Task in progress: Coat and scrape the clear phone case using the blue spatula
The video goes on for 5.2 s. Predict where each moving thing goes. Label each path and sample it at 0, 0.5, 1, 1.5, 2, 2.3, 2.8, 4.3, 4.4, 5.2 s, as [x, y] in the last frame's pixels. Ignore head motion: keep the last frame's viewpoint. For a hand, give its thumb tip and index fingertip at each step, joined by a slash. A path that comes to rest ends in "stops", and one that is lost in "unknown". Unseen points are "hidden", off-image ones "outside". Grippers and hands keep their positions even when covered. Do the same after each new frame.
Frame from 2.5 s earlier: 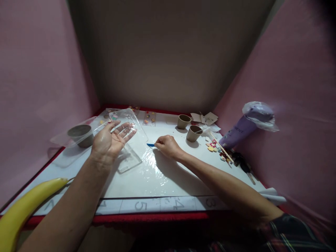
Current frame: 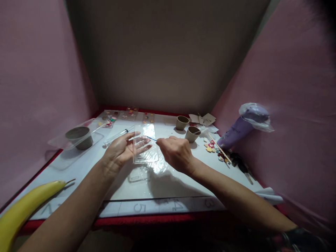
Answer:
clear phone case: [145, 143] [141, 141] [139, 138] [139, 138] [139, 138] [139, 138] [146, 144] [141, 140] stops
blue plastic spatula: [155, 140] [161, 148] [161, 168] [164, 168] [155, 188] [154, 186] [159, 150] [150, 191] [156, 184] [142, 193]
left hand: [138, 135]/[139, 133] [134, 135]/[133, 131] [131, 133]/[130, 129] [131, 134]/[130, 129] [130, 133]/[129, 130] [131, 134]/[130, 130] [139, 136]/[140, 133] [133, 135]/[132, 131] stops
right hand: [162, 143]/[160, 148] [169, 153]/[167, 153] [167, 166]/[165, 173] [169, 167]/[169, 175] [163, 186]/[162, 193] [159, 185]/[162, 189] [167, 156]/[161, 156] [161, 202]/[157, 209] [166, 194]/[162, 202] [155, 200]/[152, 208]

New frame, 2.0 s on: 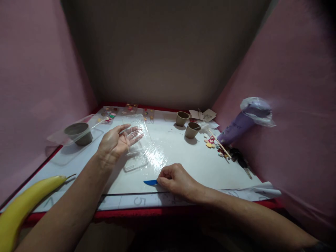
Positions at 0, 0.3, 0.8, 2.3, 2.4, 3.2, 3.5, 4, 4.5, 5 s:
clear phone case: [138, 134] [138, 134] [144, 139] [139, 135] stops
blue plastic spatula: [154, 183] [152, 180] [158, 146] [149, 185] [155, 178] [141, 187] [158, 173] [160, 178] [164, 181] [171, 180]
left hand: [128, 129]/[128, 125] [129, 129]/[128, 125] [137, 131]/[139, 128] [131, 130]/[131, 126] stops
right hand: [162, 181]/[160, 187] [157, 179]/[161, 183] [165, 151]/[160, 151] [160, 196]/[156, 203] [165, 188]/[161, 196] [154, 194]/[151, 202] [168, 183]/[164, 190] [170, 188]/[166, 197] [174, 190]/[171, 201] [180, 188]/[178, 198]

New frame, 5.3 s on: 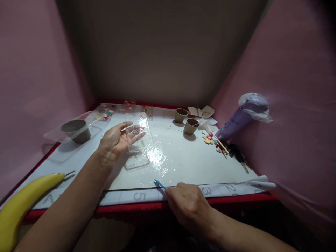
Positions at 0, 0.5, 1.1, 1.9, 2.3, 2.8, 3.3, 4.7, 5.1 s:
clear phone case: [139, 132] [139, 132] [139, 131] [139, 132] [139, 132] [139, 132] [139, 132] [145, 137] [145, 137]
blue plastic spatula: [162, 186] [172, 181] [173, 185] [180, 185] [185, 166] [184, 162] [176, 168] [178, 146] [192, 167]
left hand: [131, 127]/[130, 123] [131, 126]/[130, 123] [131, 127]/[129, 123] [131, 127]/[130, 122] [132, 126]/[130, 122] [131, 126]/[131, 122] [132, 126]/[130, 123] [139, 128]/[139, 126] [139, 129]/[139, 126]
right hand: [173, 194]/[172, 205] [182, 188]/[182, 199] [185, 192]/[184, 202] [190, 192]/[191, 203] [194, 172]/[194, 180] [193, 167]/[193, 176] [186, 171]/[185, 179] [183, 147]/[188, 154] [199, 168]/[198, 171]

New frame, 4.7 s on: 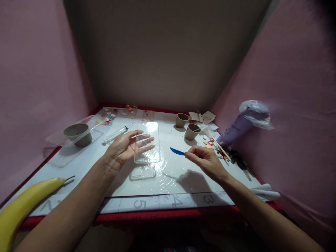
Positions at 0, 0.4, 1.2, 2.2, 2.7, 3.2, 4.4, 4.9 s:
clear phone case: [147, 142] [147, 142] [146, 141] [142, 138] [139, 135] stops
blue plastic spatula: [180, 153] [194, 174] [188, 179] [176, 174] [173, 167] [176, 158] [173, 173] [181, 168]
left hand: [141, 133]/[141, 132] [141, 134]/[141, 131] [140, 133]/[140, 130] [135, 132]/[134, 128] [131, 130]/[130, 127] stops
right hand: [185, 154]/[190, 161] [201, 175]/[200, 179] [198, 182]/[198, 189] [186, 177]/[186, 184] [182, 171]/[182, 177] [183, 164]/[183, 170] [185, 176]/[184, 181] [190, 172]/[190, 178]

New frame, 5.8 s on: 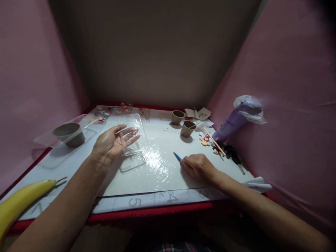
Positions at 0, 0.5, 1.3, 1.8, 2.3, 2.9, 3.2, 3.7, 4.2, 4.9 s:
clear phone case: [133, 134] [139, 139] [142, 141] [141, 140] [142, 139] [141, 129] [139, 126] [137, 126] [153, 139] [155, 142]
blue plastic spatula: [179, 158] [170, 149] [159, 143] [168, 130] [178, 130] [181, 131] [182, 128] [184, 134] [178, 141] [177, 144]
left hand: [125, 129]/[124, 125] [132, 132]/[131, 129] [136, 132]/[136, 130] [134, 132]/[134, 130] [135, 131]/[137, 130] [130, 126]/[132, 122] [128, 123]/[129, 120] [121, 119]/[125, 118] [141, 129]/[143, 127] [146, 133]/[148, 131]
right hand: [186, 162]/[189, 170] [177, 154]/[175, 156] [163, 143]/[166, 150] [173, 131]/[174, 138] [182, 130]/[180, 138] [183, 132]/[180, 136] [184, 131]/[182, 135] [179, 140]/[178, 138] [174, 146]/[168, 146] [172, 152]/[168, 153]

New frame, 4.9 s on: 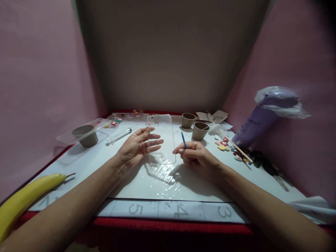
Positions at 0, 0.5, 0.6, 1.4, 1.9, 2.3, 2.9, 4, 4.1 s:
clear phone case: [161, 140] [162, 150] [163, 150] [166, 161] [164, 159] stops
blue plastic spatula: [184, 142] [183, 140] [184, 139] [188, 136] [188, 136] [185, 133] [183, 134] [176, 138] [176, 138]
left hand: [151, 131]/[153, 129] [154, 134]/[154, 134] [155, 135]/[155, 135] [164, 142]/[156, 134] [152, 139]/[153, 136] [148, 140]/[153, 132] [151, 142]/[157, 133] [150, 137]/[153, 134] [150, 137]/[153, 134]
right hand: [179, 151]/[175, 153] [178, 146]/[177, 149] [179, 145]/[178, 148] [183, 140]/[182, 145] [184, 139]/[183, 144] [186, 139]/[184, 136] [187, 139]/[185, 141] [185, 140]/[180, 139] [184, 140]/[178, 139]

